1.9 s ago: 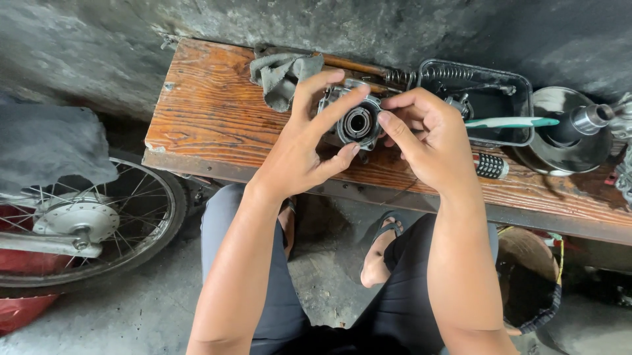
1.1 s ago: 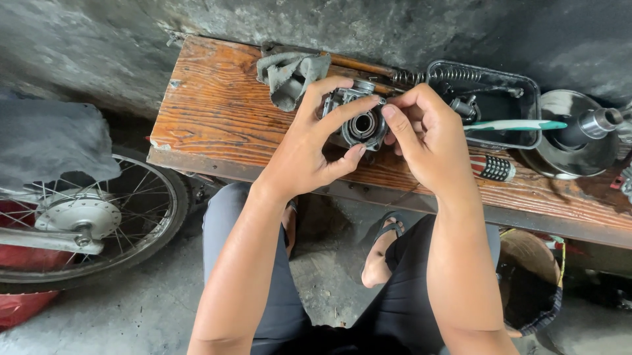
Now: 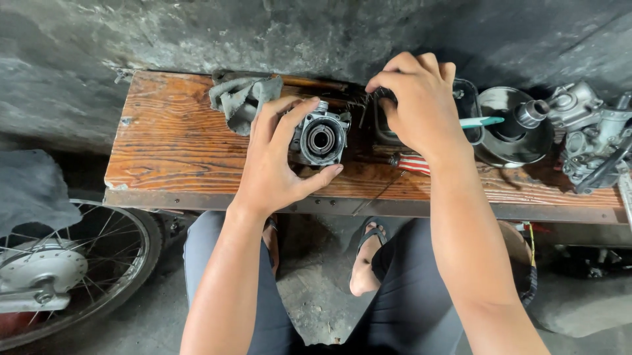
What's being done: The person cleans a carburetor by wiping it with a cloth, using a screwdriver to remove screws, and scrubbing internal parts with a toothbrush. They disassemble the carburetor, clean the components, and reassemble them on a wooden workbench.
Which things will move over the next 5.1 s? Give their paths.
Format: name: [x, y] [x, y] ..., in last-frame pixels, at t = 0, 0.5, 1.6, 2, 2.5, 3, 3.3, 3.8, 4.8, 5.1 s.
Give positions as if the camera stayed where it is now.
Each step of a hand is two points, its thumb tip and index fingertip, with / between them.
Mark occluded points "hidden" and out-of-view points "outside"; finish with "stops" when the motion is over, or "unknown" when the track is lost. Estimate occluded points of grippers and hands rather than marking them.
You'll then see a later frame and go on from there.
metal coil spring: hidden [410, 68] [343, 152] [333, 147] [338, 155] stops
green and white toothbrush: [472, 122] [472, 122] [472, 122] [472, 122] [472, 122] [472, 122] [472, 122] [487, 132] [553, 123] [554, 131]
round metal carburetor cap: [410, 113] [410, 113] [410, 113] [410, 113] [410, 113] [410, 113] [410, 113] [410, 113] [443, 116] [445, 106]
left hand: [335, 167]/[315, 104] [337, 168]/[318, 104] [330, 164]/[315, 103] [331, 160]/[327, 126] [340, 162]/[333, 122] [343, 171]/[322, 102] [331, 200]/[293, 112] [468, 233]/[476, 218] [441, 115]/[431, 119] [434, 107]/[435, 111]
right hand: [388, 101]/[372, 95] [400, 89]/[416, 62] [329, 157]/[346, 139] [320, 162]/[334, 139] [434, 124]/[435, 103] [461, 118]/[464, 99] [486, 119]/[494, 102] [515, 129]/[505, 124] [541, 115]/[533, 113] [553, 128]/[547, 135]

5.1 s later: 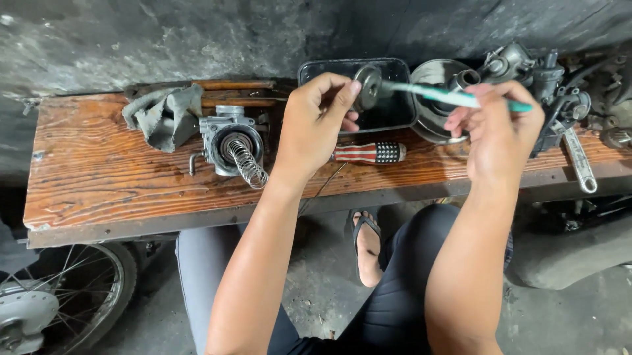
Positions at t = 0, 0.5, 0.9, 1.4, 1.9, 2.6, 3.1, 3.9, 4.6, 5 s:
green and white toothbrush: [454, 98] [426, 90] [437, 76] [442, 102] [435, 89] [420, 97] [420, 104] [430, 121] [419, 111] [412, 99]
round metal carburetor cap: [367, 87] [354, 74] [356, 73] [349, 72] [351, 76] [359, 84] [339, 68] [336, 72] [346, 80] [358, 84]
left hand: [355, 89]/[360, 93] [342, 89]/[344, 80] [340, 90]/[347, 81] [339, 100]/[338, 59] [344, 109]/[343, 56] [361, 92]/[357, 63] [338, 67]/[335, 58] [334, 71]/[333, 44] [326, 68]/[349, 44] [331, 63]/[365, 44]
right hand: [484, 88]/[479, 97] [470, 87]/[463, 87] [476, 80]/[470, 78] [470, 94]/[468, 98] [472, 101]/[480, 101] [444, 109]/[460, 110] [442, 117]/[460, 118] [444, 122]/[454, 120] [446, 115]/[462, 117] [443, 109]/[455, 108]

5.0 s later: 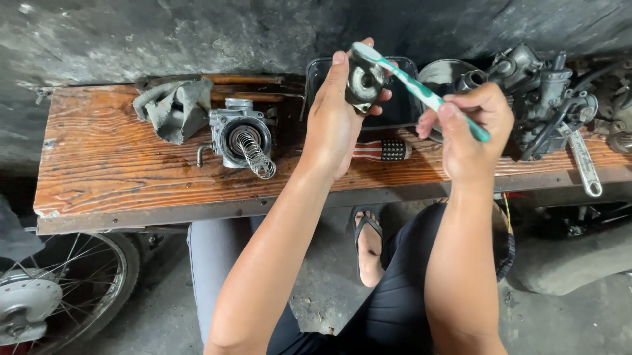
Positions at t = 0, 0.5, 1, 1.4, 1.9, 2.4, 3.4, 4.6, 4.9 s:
green and white toothbrush: [421, 92] [417, 89] [420, 112] [432, 102] [418, 108] [421, 120] [427, 104] [406, 119] [422, 96]
round metal carburetor cap: [363, 81] [361, 80] [349, 64] [339, 75] [352, 87] [351, 83] [352, 79] [338, 80] [344, 83]
left hand: [337, 59]/[371, 42] [338, 60]/[371, 45] [325, 55]/[342, 35] [317, 59]/[339, 50] [337, 55]/[370, 76] [326, 51]/[365, 57] [324, 53]/[355, 49] [301, 54]/[340, 48] [313, 59]/[345, 49]
right hand: [447, 107]/[459, 107] [443, 105]/[459, 106] [446, 118]/[462, 117] [463, 111]/[479, 111] [444, 115]/[458, 114] [443, 131]/[457, 130] [447, 113]/[468, 118] [432, 128]/[446, 126] [449, 111]/[471, 109]

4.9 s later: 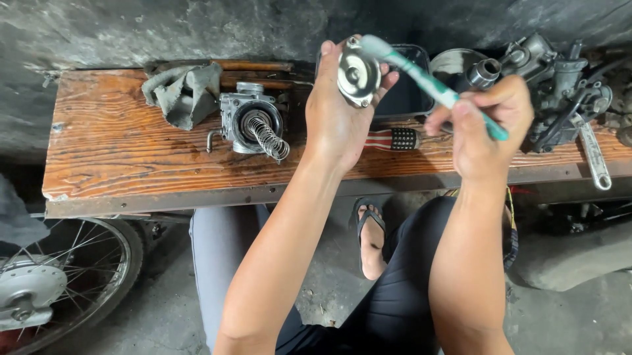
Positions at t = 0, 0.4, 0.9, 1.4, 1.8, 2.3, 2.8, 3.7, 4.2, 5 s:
green and white toothbrush: [436, 89] [406, 85] [401, 105] [416, 114] [435, 104] [422, 117] [436, 87] [448, 97] [449, 99] [397, 102]
round metal carburetor cap: [357, 73] [359, 76] [354, 73] [349, 68] [349, 69] [353, 66] [360, 74] [374, 74] [388, 95] [373, 78]
left hand: [328, 47]/[360, 38] [317, 47]/[367, 39] [292, 43]/[366, 40] [316, 36]/[350, 35] [314, 37]/[348, 34] [317, 36]/[351, 32] [328, 40]/[365, 40] [373, 64]/[374, 50] [394, 117]/[402, 71] [393, 123]/[389, 84]
right hand: [463, 104]/[486, 103] [436, 104]/[456, 100] [428, 120]/[446, 116] [442, 130]/[460, 122] [462, 117]/[480, 113] [442, 136]/[461, 125] [459, 104]/[479, 101] [464, 90]/[476, 90] [474, 82]/[480, 73] [391, 130]/[397, 129]

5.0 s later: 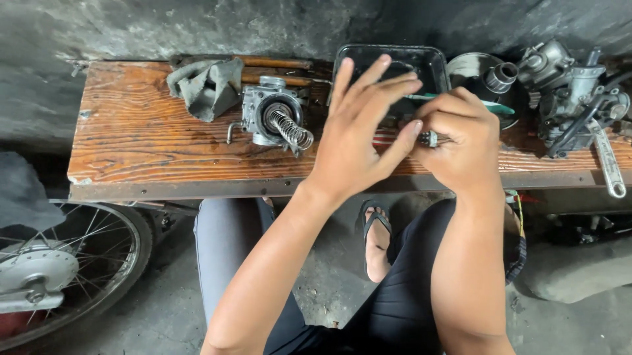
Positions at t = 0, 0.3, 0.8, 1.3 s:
round metal carburetor cap: [397, 80] [392, 73] [321, 66] [298, 53]
grey cloth rag: [206, 86] [206, 86] [206, 86] [145, 74]
left hand: [414, 124]/[414, 86] [446, 186]/[448, 164] [230, 71]/[198, 42] [131, 81]/[87, 58]
right hand: [410, 133]/[416, 131] [403, 95]/[417, 90] [347, 78]/[360, 78] [329, 65]/[350, 64]

